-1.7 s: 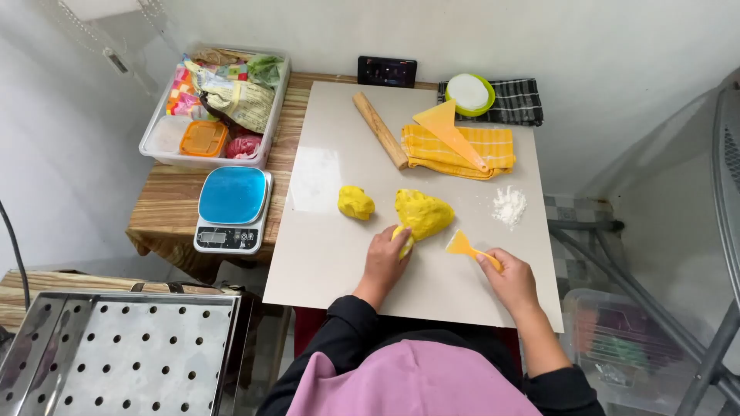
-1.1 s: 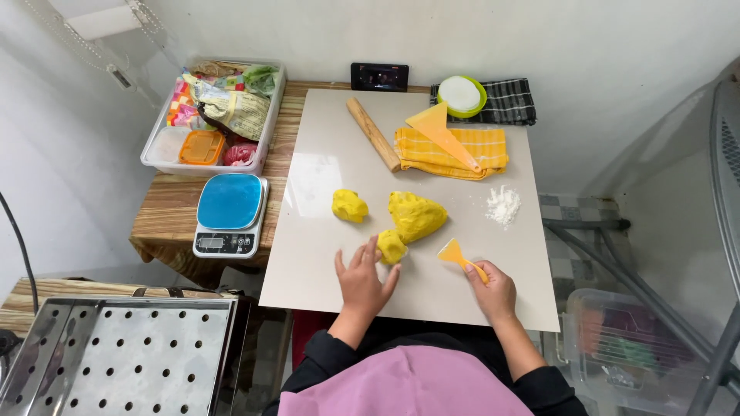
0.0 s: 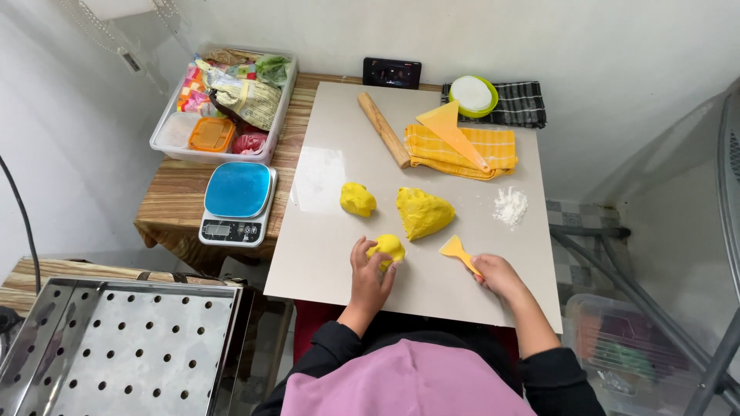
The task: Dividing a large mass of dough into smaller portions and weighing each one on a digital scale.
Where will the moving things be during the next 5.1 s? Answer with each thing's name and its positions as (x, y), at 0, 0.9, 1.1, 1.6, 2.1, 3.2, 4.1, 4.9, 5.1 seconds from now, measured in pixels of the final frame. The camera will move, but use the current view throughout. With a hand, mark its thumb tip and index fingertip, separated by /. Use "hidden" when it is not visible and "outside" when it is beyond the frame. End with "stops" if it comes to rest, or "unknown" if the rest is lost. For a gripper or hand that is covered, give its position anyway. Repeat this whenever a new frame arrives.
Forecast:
small orange plastic scraper: (461, 254) (447, 241) (435, 270) (422, 252) (396, 223) (505, 254) (544, 240) (458, 239) (429, 244)
smooth yellow dough portion: (388, 250) (392, 253) (389, 252) (394, 262) (389, 257) (430, 258) (425, 241) (414, 235) (415, 233)
large yellow dough mass: (424, 213) (424, 213) (424, 213) (407, 204) stops
left hand: (395, 265)/(389, 261) (398, 265)/(387, 236) (397, 262)/(369, 227) (436, 230)/(429, 201) (404, 273)/(381, 238) (441, 278)/(427, 236) (432, 252)/(419, 227) (403, 243)/(415, 227) (400, 240)/(411, 226)
right hand: (473, 260)/(469, 269) (465, 239)/(460, 236) (441, 281)/(439, 265) (412, 253)/(419, 246) (397, 228)/(403, 227) (515, 241)/(516, 233) (554, 244)/(568, 246) (469, 237)/(474, 231) (434, 245)/(438, 236)

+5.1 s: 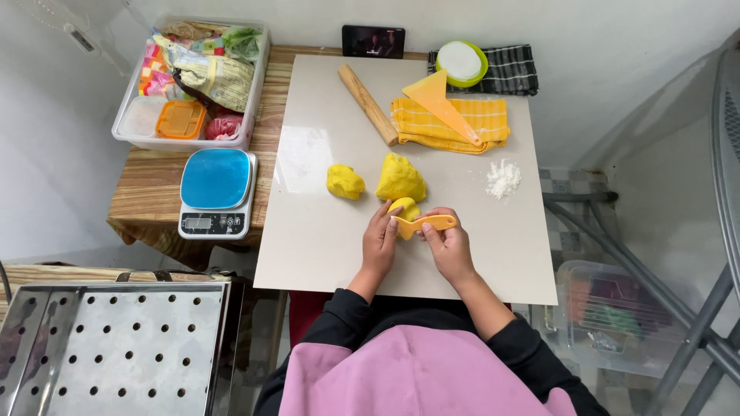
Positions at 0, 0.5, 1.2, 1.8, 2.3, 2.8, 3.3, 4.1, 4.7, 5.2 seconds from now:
small orange plastic scraper: (421, 223) (478, 225) (473, 226) (471, 229) (475, 233) (473, 237) stops
smooth yellow dough portion: (405, 211) (403, 216) (401, 213) (406, 213) (421, 225) (426, 234) (425, 228) (429, 240) (429, 237) (431, 223)
left hand: (390, 220)/(401, 205) (415, 238)/(382, 206) (404, 260)/(393, 236) (432, 237)/(405, 201) (431, 256)/(432, 218) (423, 248)/(423, 224) (431, 240)/(421, 214) (438, 249)/(415, 209) (424, 250)/(416, 230) (440, 233)/(427, 208)
right hand: (426, 224)/(429, 214) (488, 225)/(495, 219) (481, 226)/(489, 219) (479, 229)/(486, 222) (496, 229)/(490, 224) (493, 229)/(487, 225) stops

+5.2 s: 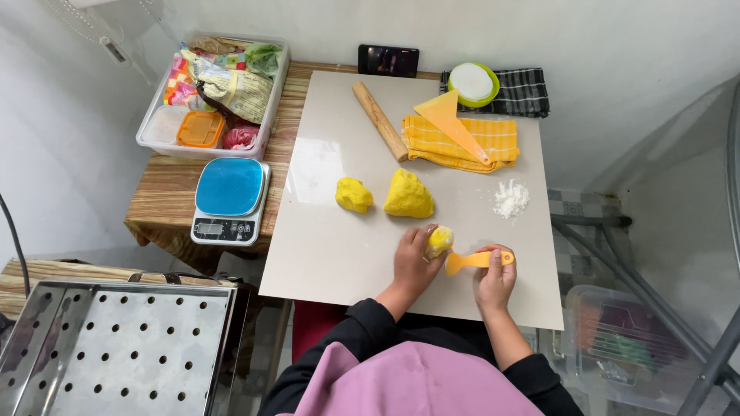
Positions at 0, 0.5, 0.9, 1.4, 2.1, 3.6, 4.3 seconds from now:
small orange plastic scraper: (475, 260) (477, 258) (481, 261) (493, 258) hidden (459, 247) (461, 244)
left hand: (446, 251)/(434, 226) (453, 253)/(451, 234) (457, 257)/(451, 224) (439, 245)/(432, 219) (429, 247)/(422, 232) (433, 262)/(441, 250) (395, 230)/(401, 236)
right hand: (498, 250)/(490, 247) (504, 250)/(494, 247) (513, 253)/(503, 249) (530, 242)/(522, 240) (452, 222)/(444, 247) (506, 228)/(484, 250) (517, 222)/(498, 243)

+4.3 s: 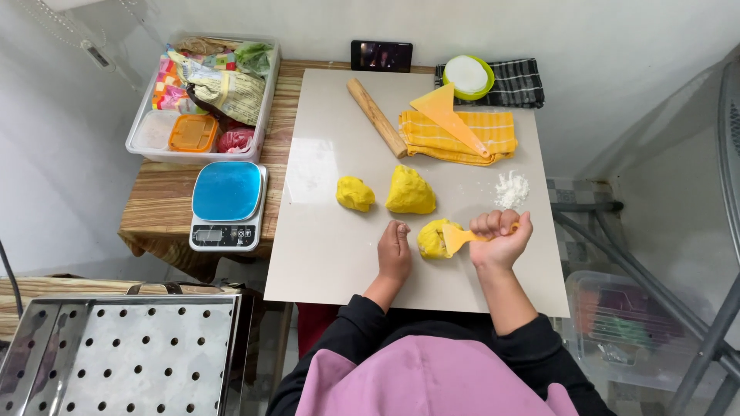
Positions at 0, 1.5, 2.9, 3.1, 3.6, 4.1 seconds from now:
smooth yellow dough portion: (437, 239) (436, 259) (419, 253) (419, 255) (412, 251) (410, 245)
left hand: (401, 226)/(407, 232) (447, 272)/(442, 241) (423, 256)/(425, 240) (430, 265)/(422, 230) (418, 252)/(414, 230) (412, 242)/(411, 235)
right hand: (525, 212)/(507, 233) (529, 189)/(512, 215) (464, 225)/(461, 249) (456, 230)/(455, 253) stops

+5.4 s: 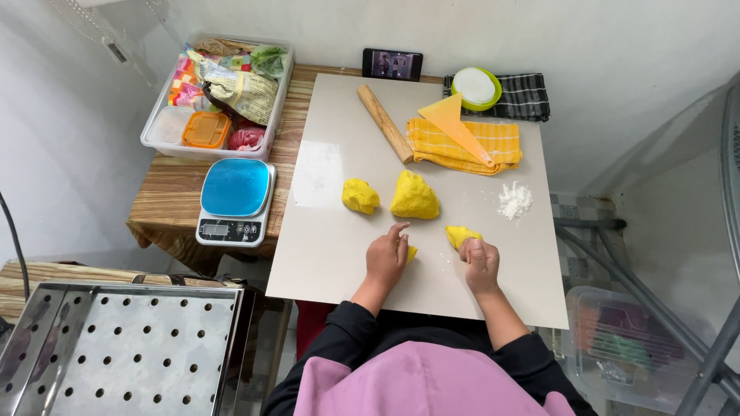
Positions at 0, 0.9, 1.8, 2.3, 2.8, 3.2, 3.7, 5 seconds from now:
smooth yellow dough portion: (409, 253) hidden (409, 249) (401, 249) (394, 250) (398, 248) (398, 240) (391, 238)
small lumpy yellow dough piece: (360, 195) (360, 195) (360, 195) (360, 195) (360, 195) (360, 195) (360, 195) (408, 176)
left hand: (405, 237)/(407, 225) (423, 253)/(420, 246) (425, 246)/(413, 245) (408, 238)/(417, 238) (404, 249)/(391, 246) (420, 259)/(399, 228) (404, 245)/(399, 229) (421, 179)/(399, 154)

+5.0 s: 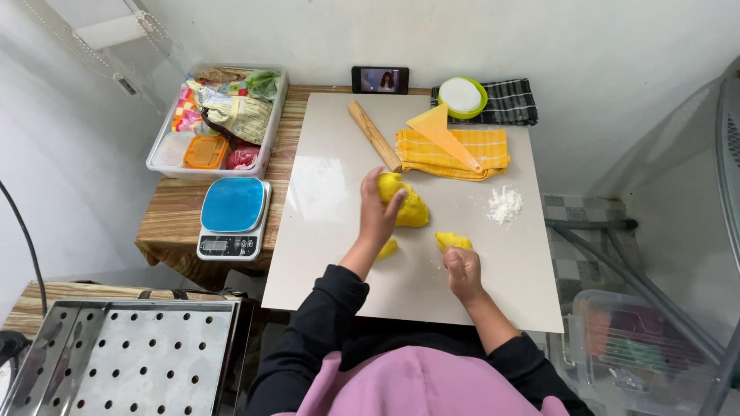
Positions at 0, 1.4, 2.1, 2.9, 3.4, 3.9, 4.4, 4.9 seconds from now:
smooth yellow dough portion: (386, 247) (386, 247) (386, 247) (386, 247) (386, 247) (386, 248) (423, 269) (418, 260)
digital scale with blue tray: (234, 218) (236, 217) (225, 197) (315, 227) stops
left hand: (402, 189)/(381, 166) (270, 210)/(212, 183) (265, 211)/(179, 187) (350, 220)/(293, 195) (388, 267)/(373, 237) (387, 258)/(380, 236) (423, 279)/(420, 255) (413, 267)/(410, 256)
right hand: (452, 247)/(452, 271) (432, 257)/(444, 277) (436, 255)/(447, 276) (436, 261)/(447, 280) (429, 262)/(443, 279) (427, 261)/(442, 280) (446, 272)/(442, 292) (440, 259)/(430, 280)

